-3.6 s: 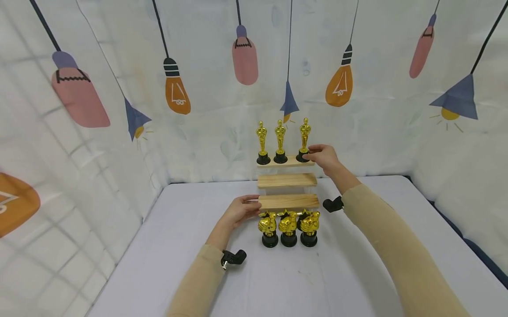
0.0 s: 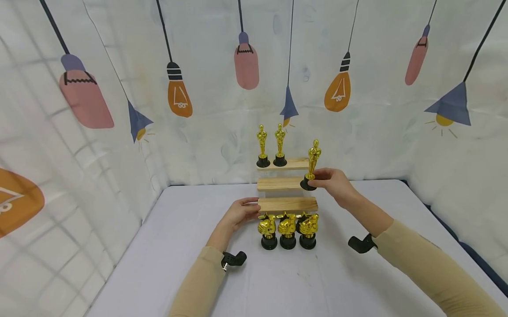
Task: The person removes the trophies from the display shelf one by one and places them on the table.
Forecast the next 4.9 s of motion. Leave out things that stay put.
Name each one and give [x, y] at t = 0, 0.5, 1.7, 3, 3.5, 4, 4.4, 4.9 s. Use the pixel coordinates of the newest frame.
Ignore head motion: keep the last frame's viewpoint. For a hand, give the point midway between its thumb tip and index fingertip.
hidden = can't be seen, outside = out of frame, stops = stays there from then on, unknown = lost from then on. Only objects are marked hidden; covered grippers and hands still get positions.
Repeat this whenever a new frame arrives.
gold statuette trophy with black base: [312, 166] [314, 175] [307, 190] [295, 215] [287, 228] [284, 236] [280, 240] [275, 248]
right hand: [304, 178] [307, 188] [299, 205] [287, 230] [280, 242] [276, 250] [274, 255] [269, 260]

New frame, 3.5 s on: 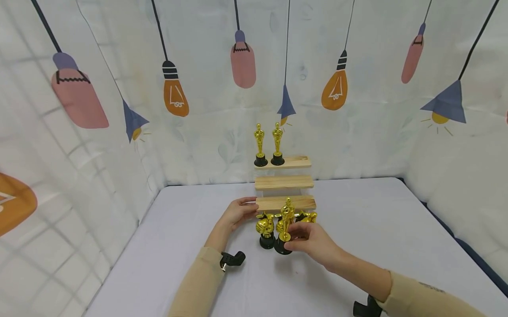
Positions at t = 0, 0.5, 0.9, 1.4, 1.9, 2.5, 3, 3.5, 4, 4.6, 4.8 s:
gold statuette trophy with black base: [285, 227] [282, 235] [279, 240] [273, 247] [267, 247] stops
right hand: [278, 241] [275, 249] [272, 254] [267, 260] [261, 260] [259, 258] [260, 259] [266, 259] [271, 255] [275, 247] [277, 239]

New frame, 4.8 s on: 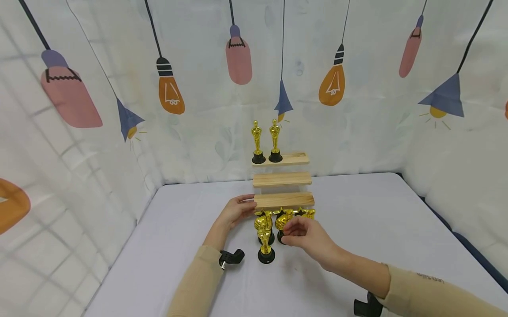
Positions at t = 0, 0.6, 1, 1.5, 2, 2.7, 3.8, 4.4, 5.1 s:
right hand: [275, 237] [283, 213] [286, 200] [286, 184] [286, 171] [286, 160] [279, 154] [277, 149] [270, 149]

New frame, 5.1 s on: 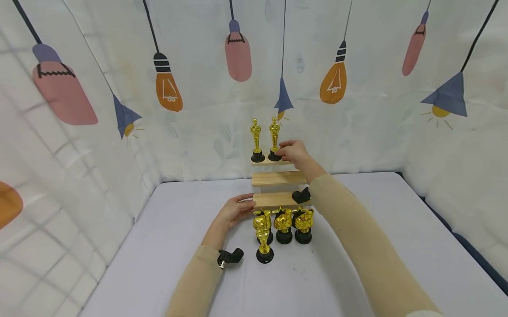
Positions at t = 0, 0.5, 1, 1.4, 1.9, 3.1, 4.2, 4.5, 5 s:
gold statuette trophy with black base: [275, 140] [274, 140] [273, 140] [272, 141] [272, 141] [278, 138] [281, 157] [281, 163] [283, 174]
right hand: [270, 147] [266, 149] [265, 149] [265, 150] [263, 150] [269, 149] [272, 169] [273, 176] [274, 188]

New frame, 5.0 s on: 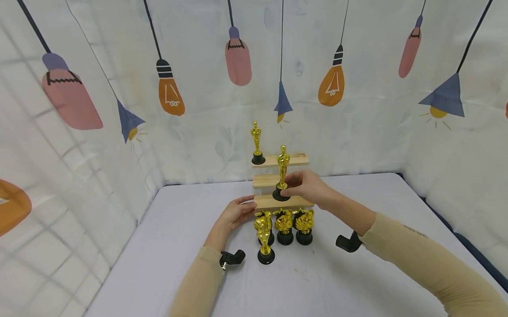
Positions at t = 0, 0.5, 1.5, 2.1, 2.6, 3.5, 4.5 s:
gold statuette trophy with black base: [283, 174] [287, 181] [291, 200] [288, 214] [286, 225] [287, 244] [286, 245]
right hand: [274, 189] [279, 195] [281, 215] [279, 230] [278, 241] [281, 259] [281, 260]

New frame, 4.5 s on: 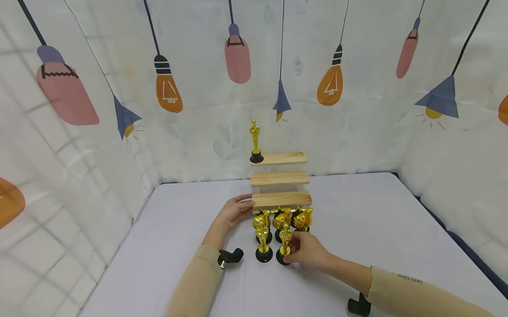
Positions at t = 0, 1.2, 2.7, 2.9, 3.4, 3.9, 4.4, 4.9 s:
right hand: [279, 258] [282, 259] [297, 215] [298, 203] [297, 189] [295, 174] [286, 163] [275, 156]

